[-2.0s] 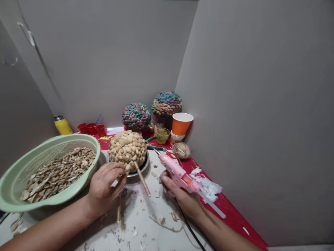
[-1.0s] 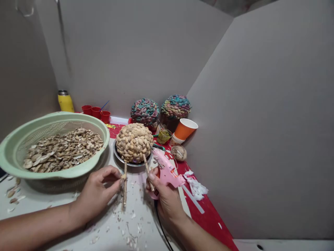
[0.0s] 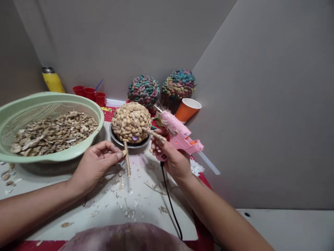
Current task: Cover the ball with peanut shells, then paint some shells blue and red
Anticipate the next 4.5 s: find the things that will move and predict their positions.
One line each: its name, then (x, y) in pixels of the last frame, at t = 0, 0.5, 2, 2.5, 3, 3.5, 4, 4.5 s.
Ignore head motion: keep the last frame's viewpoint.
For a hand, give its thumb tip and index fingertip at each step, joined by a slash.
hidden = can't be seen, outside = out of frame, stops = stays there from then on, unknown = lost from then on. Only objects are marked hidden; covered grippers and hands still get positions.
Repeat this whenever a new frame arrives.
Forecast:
pink hot glue gun: (178, 135) (185, 121) (212, 169) (175, 171) (170, 168) (164, 169) stops
single peanut shell: (124, 153) (126, 139) (118, 149) (134, 133) (133, 134) (136, 135) (134, 135) (132, 132)
left hand: (125, 154)/(117, 154) (127, 141)/(118, 140) (110, 155)/(111, 154) (131, 135)/(124, 135) (131, 136)/(124, 134) (137, 136)/(130, 133) (137, 138)/(131, 135) (134, 134)/(127, 131)
right hand: (158, 138)/(154, 132) (168, 124)/(161, 124) (186, 163)/(179, 165) (160, 168)/(165, 170) (154, 164)/(159, 167) (150, 166)/(154, 167) (148, 170)/(154, 171) (150, 170)/(155, 171)

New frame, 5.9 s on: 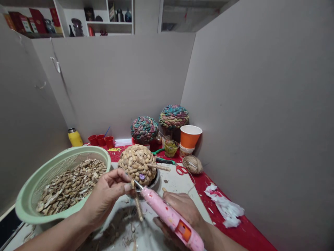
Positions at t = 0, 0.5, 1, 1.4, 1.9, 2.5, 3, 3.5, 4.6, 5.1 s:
pink hot glue gun: (171, 218) (169, 218) (169, 218) (169, 220) (169, 224) (191, 218) (190, 211) (187, 210) stops
single peanut shell: (133, 183) (132, 183) (131, 181) (130, 181) (131, 180) (118, 177) (132, 163) hidden hidden hidden
left hand: (134, 186)/(130, 182) (132, 186)/(127, 182) (131, 183)/(125, 179) (130, 182)/(125, 179) (132, 183)/(125, 180) (117, 182)/(107, 178) (128, 167)/(128, 169) (137, 169)/(140, 172) (143, 167)/(144, 171) (141, 167)/(141, 172)
right hand: (156, 213)/(168, 221) (156, 216)/(168, 221) (156, 216)/(170, 222) (158, 219)/(170, 226) (158, 223)/(171, 228) (190, 217)/(199, 227) (189, 198)/(189, 192) (153, 169)/(150, 157) (149, 171)/(147, 146) (147, 169)/(146, 146)

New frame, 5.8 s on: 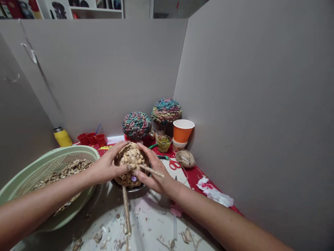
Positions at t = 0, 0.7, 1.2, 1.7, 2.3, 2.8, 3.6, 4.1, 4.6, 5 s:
peanut-shell-covered ball with two sticks: (131, 165) (131, 165) (131, 164) (131, 165) (128, 168) (128, 167) (130, 176) (132, 182) (132, 181) (131, 146)
left hand: (130, 166)/(130, 143) (130, 167)/(131, 146) (131, 167)/(131, 147) (130, 167)/(131, 147) (117, 152)/(113, 142) (119, 165)/(114, 152) unknown
right hand: (137, 172)/(137, 145) (136, 169)/(137, 144) (137, 169)/(136, 144) (138, 173)/(136, 146) (152, 165)/(133, 195) (144, 166)/(116, 195) (122, 184)/(106, 211) (134, 229)/(140, 242) (153, 165)/(151, 168) (162, 145)/(150, 135)

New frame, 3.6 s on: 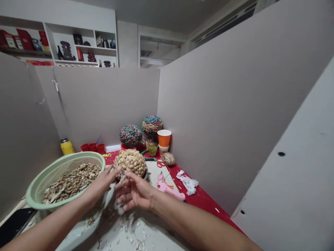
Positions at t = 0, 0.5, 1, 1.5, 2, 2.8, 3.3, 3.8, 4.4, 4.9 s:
peanut-shell-covered ball with two sticks: (130, 165) (132, 167) (132, 167) (131, 144) (131, 139) (124, 138) (125, 139) (125, 140) (129, 150) (132, 159)
right hand: (125, 171)/(115, 188) (135, 192)/(139, 205) (145, 158)/(144, 161) (149, 142)/(142, 139) (151, 134)/(148, 127) (126, 143)/(128, 139) (134, 138)/(132, 143) (135, 140)/(133, 140) (144, 136)/(143, 128) (135, 141)/(132, 145)

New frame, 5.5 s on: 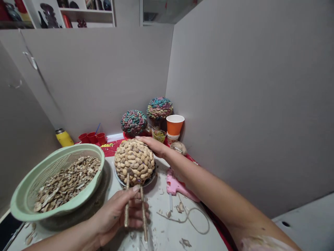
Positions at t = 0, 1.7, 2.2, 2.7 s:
pink hot glue gun: (174, 185) (174, 181) (187, 185) hidden
left hand: (139, 189)/(144, 199) (122, 150)/(122, 150) (119, 153)/(119, 154) (122, 156)/(118, 153)
right hand: (134, 138)/(131, 143) (183, 189)/(186, 187) (190, 189)/(191, 188) unknown

